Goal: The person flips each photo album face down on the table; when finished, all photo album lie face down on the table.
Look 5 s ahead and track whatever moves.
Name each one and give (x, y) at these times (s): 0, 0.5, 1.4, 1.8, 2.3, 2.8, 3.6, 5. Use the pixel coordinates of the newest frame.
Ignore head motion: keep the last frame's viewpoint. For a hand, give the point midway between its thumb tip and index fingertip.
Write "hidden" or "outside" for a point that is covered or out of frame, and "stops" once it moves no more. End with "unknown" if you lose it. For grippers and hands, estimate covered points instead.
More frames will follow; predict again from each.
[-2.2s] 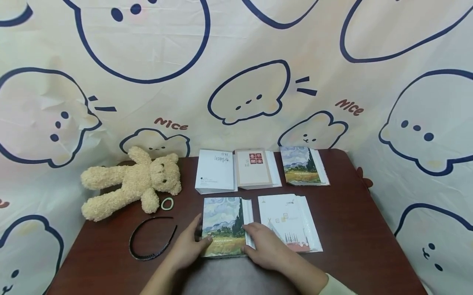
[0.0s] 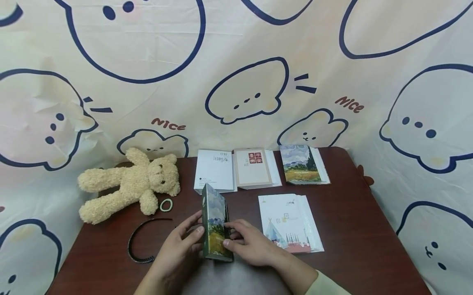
landscape painting album with green spine: (216, 223) (217, 223) (229, 224) (235, 224) (235, 223) (232, 223) (225, 223) (221, 224)
left hand: (199, 218) (205, 219) (219, 220) (224, 222) (225, 226) (223, 229) (216, 231) (216, 233)
right hand: (219, 233) (219, 225) (230, 217) (239, 216) (244, 216) (245, 219) (240, 221) (238, 226)

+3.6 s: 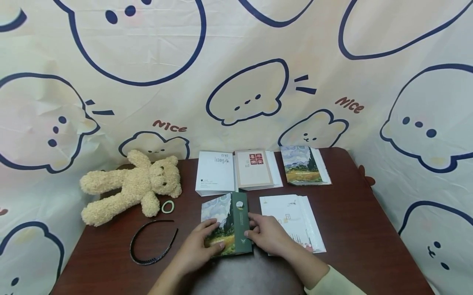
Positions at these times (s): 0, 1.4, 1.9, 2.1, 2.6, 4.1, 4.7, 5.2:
left hand: (218, 232) (218, 235) (226, 227) (230, 225) (245, 225) (263, 229) (260, 227) (258, 227)
right hand: (241, 222) (239, 227) (246, 231) (252, 233) (271, 229) (298, 227) (295, 228) (290, 226)

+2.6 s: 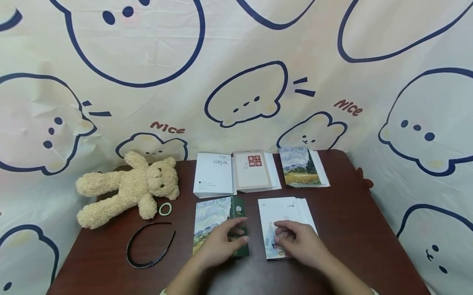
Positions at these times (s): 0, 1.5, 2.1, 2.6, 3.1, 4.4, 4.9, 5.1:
pastel album with teepee illustration: (289, 227) (289, 229) (287, 228) (281, 226) (279, 225) (264, 221) (259, 220) (260, 220)
left hand: (243, 228) (262, 232) (259, 230) (256, 229) (255, 227) (251, 219) stops
right hand: (269, 232) (297, 230) (294, 231) (288, 229) (281, 227) (266, 223) (262, 223) (261, 222)

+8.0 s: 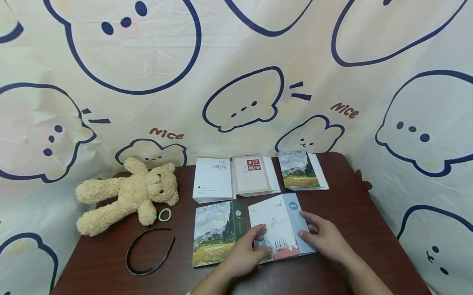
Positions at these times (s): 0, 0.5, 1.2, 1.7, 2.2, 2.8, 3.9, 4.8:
left hand: (265, 237) (262, 235) (259, 233) (252, 226) (229, 216) (206, 203) (191, 188) (192, 189)
right hand: (294, 223) (293, 227) (289, 227) (280, 223) (259, 217) (234, 209) (215, 195) (212, 196)

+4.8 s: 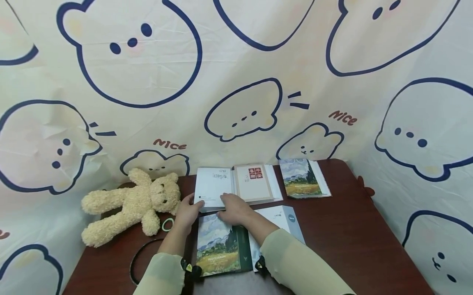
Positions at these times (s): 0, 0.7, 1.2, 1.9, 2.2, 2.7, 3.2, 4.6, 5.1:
white album with black lettering: (214, 189) (210, 189) (206, 186) (200, 184) (200, 183) (201, 182) (207, 180) (224, 180) (220, 181)
left hand: (194, 197) (189, 196) (187, 191) (187, 187) (188, 186) (195, 184) (202, 185) (217, 187) (214, 189)
right hand: (214, 204) (210, 204) (207, 202) (203, 201) (201, 199) (202, 191) (209, 182) (227, 179) (225, 183)

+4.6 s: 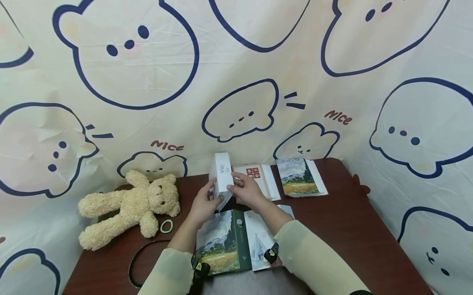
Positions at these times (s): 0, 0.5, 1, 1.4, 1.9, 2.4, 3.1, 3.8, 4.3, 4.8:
white album with black lettering: (222, 180) (218, 181) (214, 183) (212, 184) (211, 185) (210, 187) stops
left hand: (215, 187) (212, 189) (211, 192) (209, 194) (209, 195) (211, 195) (211, 197) (217, 195) (226, 189) (231, 188)
right hand: (225, 179) (223, 183) (222, 188) (220, 190) (221, 191) (223, 192) (233, 190) (246, 190) (253, 189) (257, 188)

